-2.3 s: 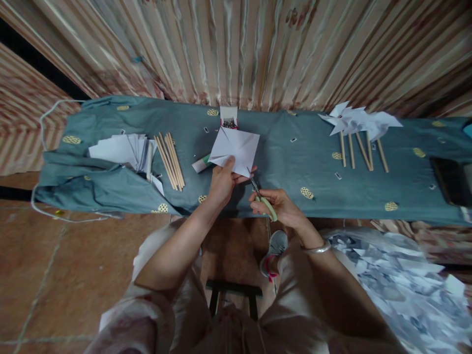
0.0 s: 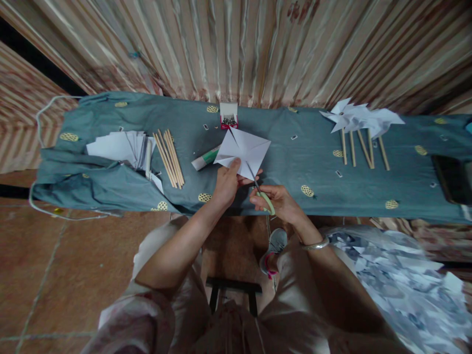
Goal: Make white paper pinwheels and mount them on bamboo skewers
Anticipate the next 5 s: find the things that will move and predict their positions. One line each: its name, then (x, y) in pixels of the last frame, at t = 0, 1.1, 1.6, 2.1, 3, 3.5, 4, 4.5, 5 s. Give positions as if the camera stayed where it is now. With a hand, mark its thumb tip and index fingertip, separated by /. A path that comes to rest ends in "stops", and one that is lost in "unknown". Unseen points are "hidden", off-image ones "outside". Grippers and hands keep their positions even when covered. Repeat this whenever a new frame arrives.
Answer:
white paper square with diagonal cuts: (243, 153) (244, 155) (244, 155) (241, 153) (257, 165) stops
scissors with light green handles: (259, 190) (260, 190) (259, 190) (283, 192) (295, 169) (300, 170) stops
left hand: (242, 155)/(249, 160) (245, 158)/(252, 163) (244, 158)/(253, 162) (240, 158)/(246, 157) (264, 184)/(268, 182) (251, 185)/(257, 174) (242, 193)/(246, 180) (228, 190)/(232, 183) (209, 161)/(208, 153)
right hand: (249, 202)/(253, 202) (249, 200)/(254, 202) (248, 200)/(254, 202) (273, 199)/(279, 192) (298, 176)/(301, 170) (260, 178)/(250, 168) (265, 171)/(259, 162) (269, 165)/(268, 154) (260, 169)/(258, 157)

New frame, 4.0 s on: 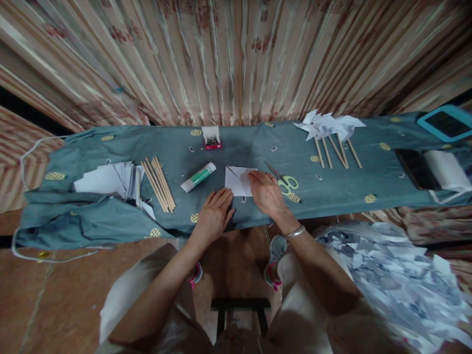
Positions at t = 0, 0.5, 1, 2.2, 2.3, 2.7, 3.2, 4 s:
green and white glue tube: (200, 176) (200, 176) (202, 175) (268, 172) (270, 171) (266, 167) (260, 167) (262, 166)
white glue cap: (187, 186) (187, 186) hidden (209, 186) stops
left hand: (234, 209)/(236, 195) (220, 208)/(223, 200) (199, 182)/(197, 174) (214, 186)/(214, 171) (214, 184)/(214, 168) (249, 208)/(249, 191) stops
right hand: (253, 184)/(246, 176) (256, 178)/(253, 168) (247, 184)/(245, 173) (263, 170)/(262, 173) (262, 170)/(261, 175) (248, 175)/(255, 178) stops

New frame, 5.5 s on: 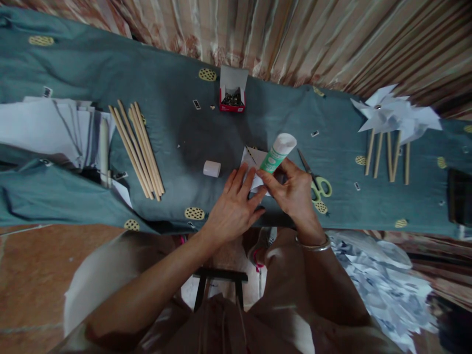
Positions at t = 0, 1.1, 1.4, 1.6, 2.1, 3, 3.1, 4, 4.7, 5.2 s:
green and white glue tube: (277, 155) (287, 161) (289, 159) (291, 156) (286, 152) (286, 159) (289, 157) (281, 158) (326, 150) (328, 163)
left hand: (262, 210)/(266, 188) (263, 210)/(266, 188) (263, 210)/(266, 189) (263, 211)/(265, 189) (262, 210)/(266, 189) (262, 211)/(266, 188) (262, 210)/(266, 189) (263, 210)/(266, 189) (263, 211)/(268, 189) (213, 178)/(220, 158)
right hand: (261, 171)/(268, 176) (267, 177)/(273, 176) (269, 175)/(275, 175) (269, 172)/(275, 174) (267, 168)/(272, 169) (266, 175)/(272, 176) (268, 173)/(274, 175) (263, 175)/(268, 177) (304, 155)/(298, 160) (321, 163)/(316, 168)

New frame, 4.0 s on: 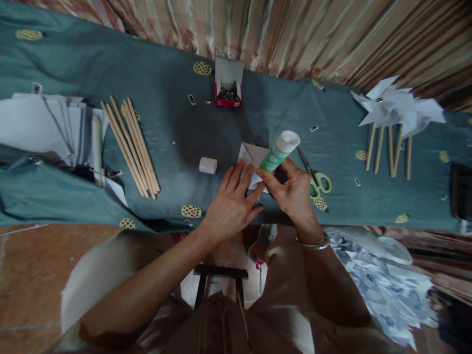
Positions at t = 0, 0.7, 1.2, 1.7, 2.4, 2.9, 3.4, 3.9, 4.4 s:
green and white glue tube: (278, 153) (323, 144) (325, 157) (297, 177) (285, 177) (284, 179) (267, 182) (219, 155) (216, 156)
white glue cap: (208, 165) (208, 165) (211, 166) (246, 187) (251, 188) (253, 188) (238, 196) (216, 181) (196, 168)
left hand: (261, 207)/(264, 186) (261, 208)/(266, 185) (209, 175)/(216, 154) (252, 196)/(254, 178) (256, 196)/(256, 179) (256, 196)/(256, 179) (258, 197)/(256, 180) (215, 168)/(212, 149) (265, 194)/(265, 187)
right hand: (260, 171)/(266, 173) (302, 149)/(296, 155) (319, 158)/(314, 163) (298, 183)/(289, 183) (288, 183)/(282, 183) (280, 191)/(274, 186) (262, 196)/(261, 188) (289, 194)/(277, 186) (283, 196)/(274, 186)

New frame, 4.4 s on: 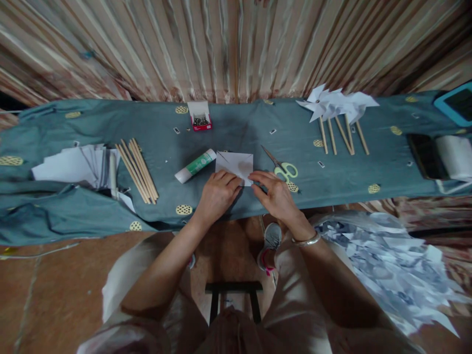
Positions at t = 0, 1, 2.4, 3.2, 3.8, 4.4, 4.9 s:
white paper square with diagonal cuts: (235, 168) (235, 169) (247, 182) (247, 182) (246, 179) stops
left hand: (240, 187)/(240, 182) (243, 186)/(241, 184) (248, 206)/(248, 201) (248, 204)/(248, 201) (246, 198)/(249, 190) (245, 199)/(251, 195) (244, 197)/(249, 194)
right hand: (254, 186)/(246, 179) (257, 183)/(251, 178) (256, 206)/(250, 202) (255, 210)/(252, 200) (255, 190)/(253, 191) stops

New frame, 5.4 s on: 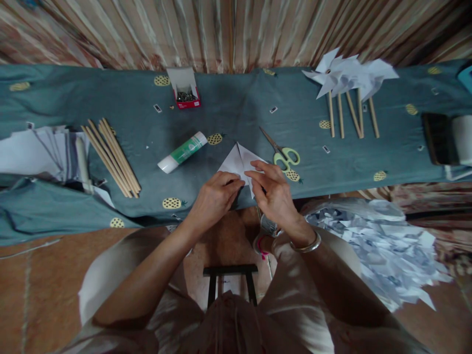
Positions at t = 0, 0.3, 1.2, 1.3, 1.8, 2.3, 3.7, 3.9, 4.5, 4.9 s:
right hand: (255, 181)/(242, 176) (256, 183)/(239, 178) (257, 181)/(245, 167) (262, 177)/(254, 160) (261, 187)/(249, 178) (258, 190)/(251, 183) (250, 186)/(244, 185) (250, 186)/(244, 185) (250, 184)/(242, 185) (248, 184)/(238, 184)

